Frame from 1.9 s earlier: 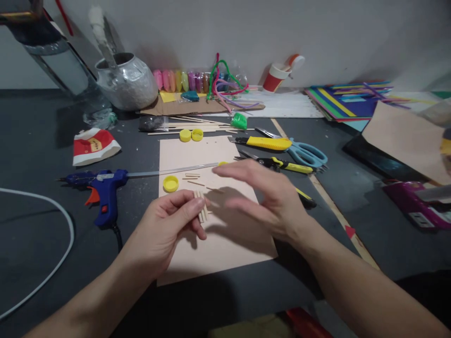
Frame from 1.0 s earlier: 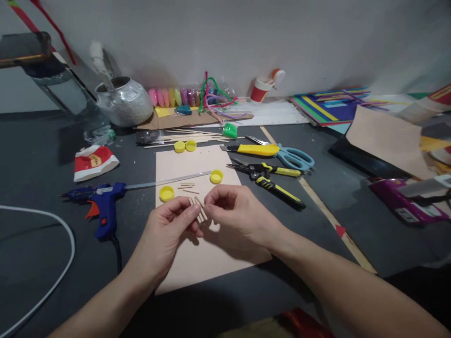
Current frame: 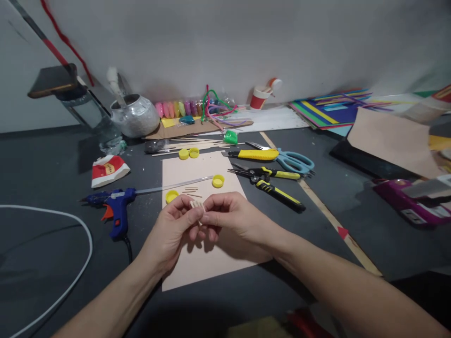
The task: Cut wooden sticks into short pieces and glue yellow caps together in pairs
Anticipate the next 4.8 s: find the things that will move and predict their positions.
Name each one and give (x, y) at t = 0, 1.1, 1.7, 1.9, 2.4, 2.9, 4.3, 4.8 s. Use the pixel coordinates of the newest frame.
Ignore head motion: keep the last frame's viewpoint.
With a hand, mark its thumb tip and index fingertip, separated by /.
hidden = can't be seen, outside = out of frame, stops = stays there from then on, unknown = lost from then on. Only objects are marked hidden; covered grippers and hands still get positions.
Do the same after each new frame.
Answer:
bunch of short wooden sticks: (198, 210) (229, 179) (204, 206) (206, 216) (209, 216) (210, 218) (212, 214) (213, 219)
left hand: (207, 203)/(197, 210) (203, 171)/(201, 170) (211, 196)/(212, 205) (214, 204)/(215, 217) (216, 208)/(219, 222) (219, 211)/(218, 225) (216, 207)/(219, 224) (218, 206)/(211, 228)
right hand: (198, 216)/(202, 224) (224, 185)/(225, 190) (208, 220)/(202, 183) (206, 228)/(196, 201) (207, 240)/(192, 197) (207, 238)/(194, 202) (207, 231)/(197, 202) (209, 240)/(196, 204)

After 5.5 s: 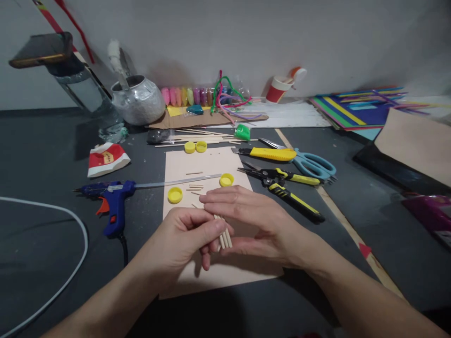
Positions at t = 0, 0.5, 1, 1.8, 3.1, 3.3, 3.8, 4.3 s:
bunch of short wooden sticks: (223, 234) (222, 233) (222, 238) (226, 231) (222, 230) (223, 233) (217, 222) (237, 161)
left hand: (234, 219)/(221, 250) (235, 226)/(228, 245) (236, 233)/(223, 259) (232, 219)/(219, 245) (230, 225)/(229, 244) (229, 229)/(230, 248) (226, 214)/(221, 233) (215, 214)/(217, 216)
right hand: (218, 255)/(200, 211) (221, 264)/(198, 209) (219, 257)/(203, 218) (215, 253)/(206, 214) (216, 255)/(206, 217) (217, 258)/(207, 220) (217, 247)/(207, 208) (258, 165)/(249, 167)

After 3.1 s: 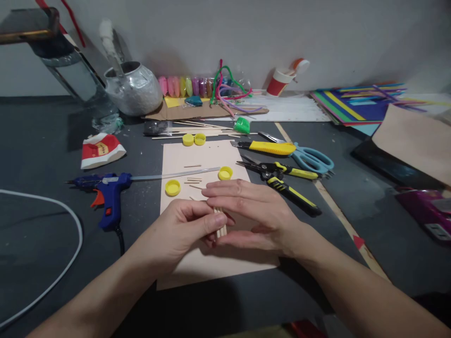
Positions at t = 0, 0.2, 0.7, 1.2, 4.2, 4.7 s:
bunch of short wooden sticks: (221, 223) (221, 227) (218, 216) (252, 155) (226, 199) (226, 199)
left hand: (230, 216)/(228, 235) (229, 220)/(229, 239) (226, 206)/(221, 225) (214, 206)/(216, 209) unknown
right hand: (216, 246)/(206, 209) (216, 248)/(207, 211) (217, 239)/(207, 199) (259, 157)/(250, 159) unknown

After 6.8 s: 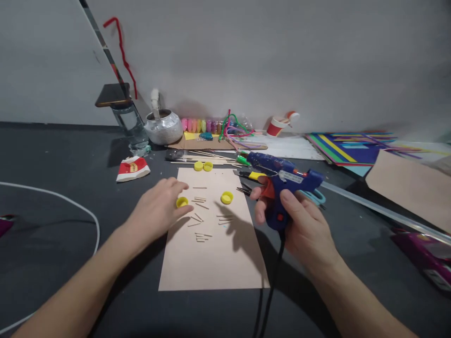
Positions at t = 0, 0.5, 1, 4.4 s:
blue hot glue gun: (283, 186) (266, 196) (270, 202) (274, 233)
yellow bottle cap: (182, 202) (180, 199) (179, 193) (200, 216)
left hand: (194, 207)/(191, 196) (185, 202)/(183, 195) (186, 197)/(182, 184) (200, 222)/(203, 199)
right hand: (277, 187)/(260, 187) (266, 195)/(247, 202) (270, 198)/(247, 208) (261, 242)/(252, 257)

